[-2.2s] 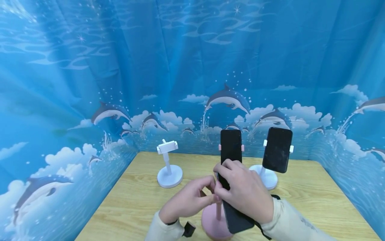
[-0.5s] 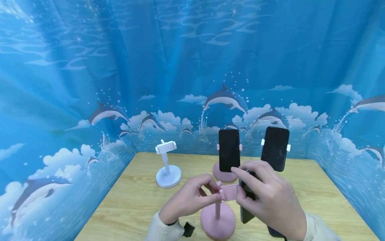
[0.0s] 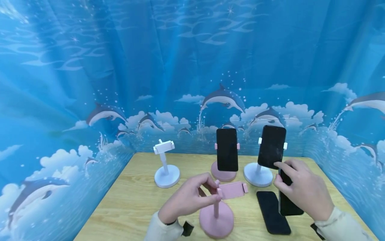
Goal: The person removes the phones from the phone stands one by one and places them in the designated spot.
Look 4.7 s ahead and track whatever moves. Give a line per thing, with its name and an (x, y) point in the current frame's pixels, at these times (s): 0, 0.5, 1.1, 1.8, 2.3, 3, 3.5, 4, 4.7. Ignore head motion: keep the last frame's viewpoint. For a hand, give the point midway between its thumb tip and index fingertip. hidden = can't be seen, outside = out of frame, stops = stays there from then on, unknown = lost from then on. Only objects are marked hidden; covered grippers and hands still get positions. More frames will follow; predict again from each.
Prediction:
black smartphone: (290, 193) (302, 205) (300, 213) stops
pink phone stand: (217, 208) (217, 208) (217, 208) (217, 208) (217, 208) (219, 208) (215, 203) (198, 180) (193, 167)
left hand: (220, 194) (220, 193) (220, 193) (220, 193) (220, 193) (225, 191) (214, 179) (197, 155) (190, 144)
right hand: (276, 171) (288, 183) (287, 190) (287, 198) (286, 193) (249, 174) (243, 172) (232, 173) (224, 177)

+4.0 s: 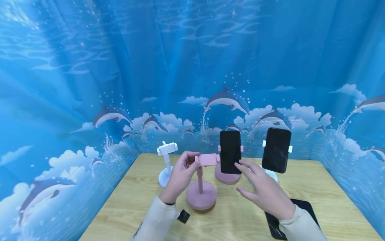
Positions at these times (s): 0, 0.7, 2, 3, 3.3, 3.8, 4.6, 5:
pink phone stand: (201, 182) (196, 169) (195, 166) stops
black smartphone: (230, 152) (230, 152) (230, 152) (227, 154) (229, 156) (225, 175) (225, 196) (225, 204)
pink phone stand: (228, 171) (228, 171) (228, 171) (226, 171) (227, 176) (218, 187) (214, 205) (214, 211)
left hand: (199, 157) (193, 146) (197, 170) (202, 179) stops
right hand: (235, 176) (227, 180) (244, 153) (238, 151) (240, 153) (241, 169) (241, 188) (239, 197)

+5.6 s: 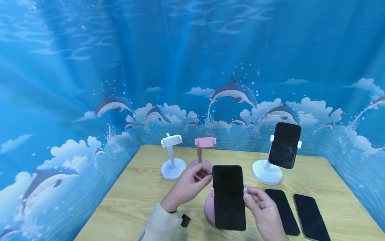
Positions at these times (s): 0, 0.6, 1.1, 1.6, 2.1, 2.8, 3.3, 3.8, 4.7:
left hand: (212, 176) (209, 178) (213, 192) (215, 188) (214, 186) (215, 186) (215, 186) (215, 187) (216, 190)
right hand: (244, 193) (246, 183) (241, 186) (241, 184) (240, 170) (217, 163) (215, 168) (214, 173) (215, 174)

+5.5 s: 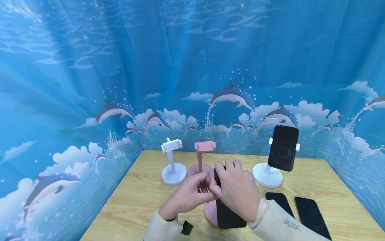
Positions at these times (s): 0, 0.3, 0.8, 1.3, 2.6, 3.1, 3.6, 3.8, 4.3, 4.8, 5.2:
black smartphone: (230, 197) (230, 197) (231, 197) (231, 198) (232, 201) (231, 203) (231, 202) (231, 202) (231, 203) (231, 205) (227, 207)
right hand: (216, 177) (216, 177) (216, 177) (217, 178) (217, 183) (219, 185) (218, 183) (217, 182) (215, 182) (214, 184) (211, 187)

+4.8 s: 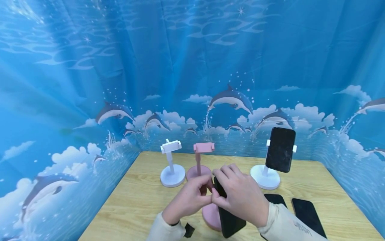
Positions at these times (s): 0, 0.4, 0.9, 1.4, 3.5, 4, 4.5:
black smartphone: (309, 220) (309, 220) (309, 220) (309, 220) (309, 220) (301, 219) (302, 220)
black smartphone: (229, 205) (226, 206) (227, 209) (264, 215) hidden (322, 220) (330, 216)
right hand: (213, 184) (210, 187) (216, 190) (254, 187) unknown

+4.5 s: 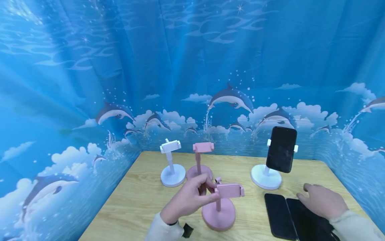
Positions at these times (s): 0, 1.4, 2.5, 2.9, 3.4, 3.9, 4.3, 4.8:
pink phone stand: (219, 206) (222, 204) (233, 170) stops
left hand: (217, 194) (223, 191) (230, 152) (231, 152) (226, 154) (219, 165) (212, 169) (213, 172)
right hand: (295, 196) (254, 174) (259, 175) (257, 176) (255, 177) (255, 177) (260, 172) (297, 152)

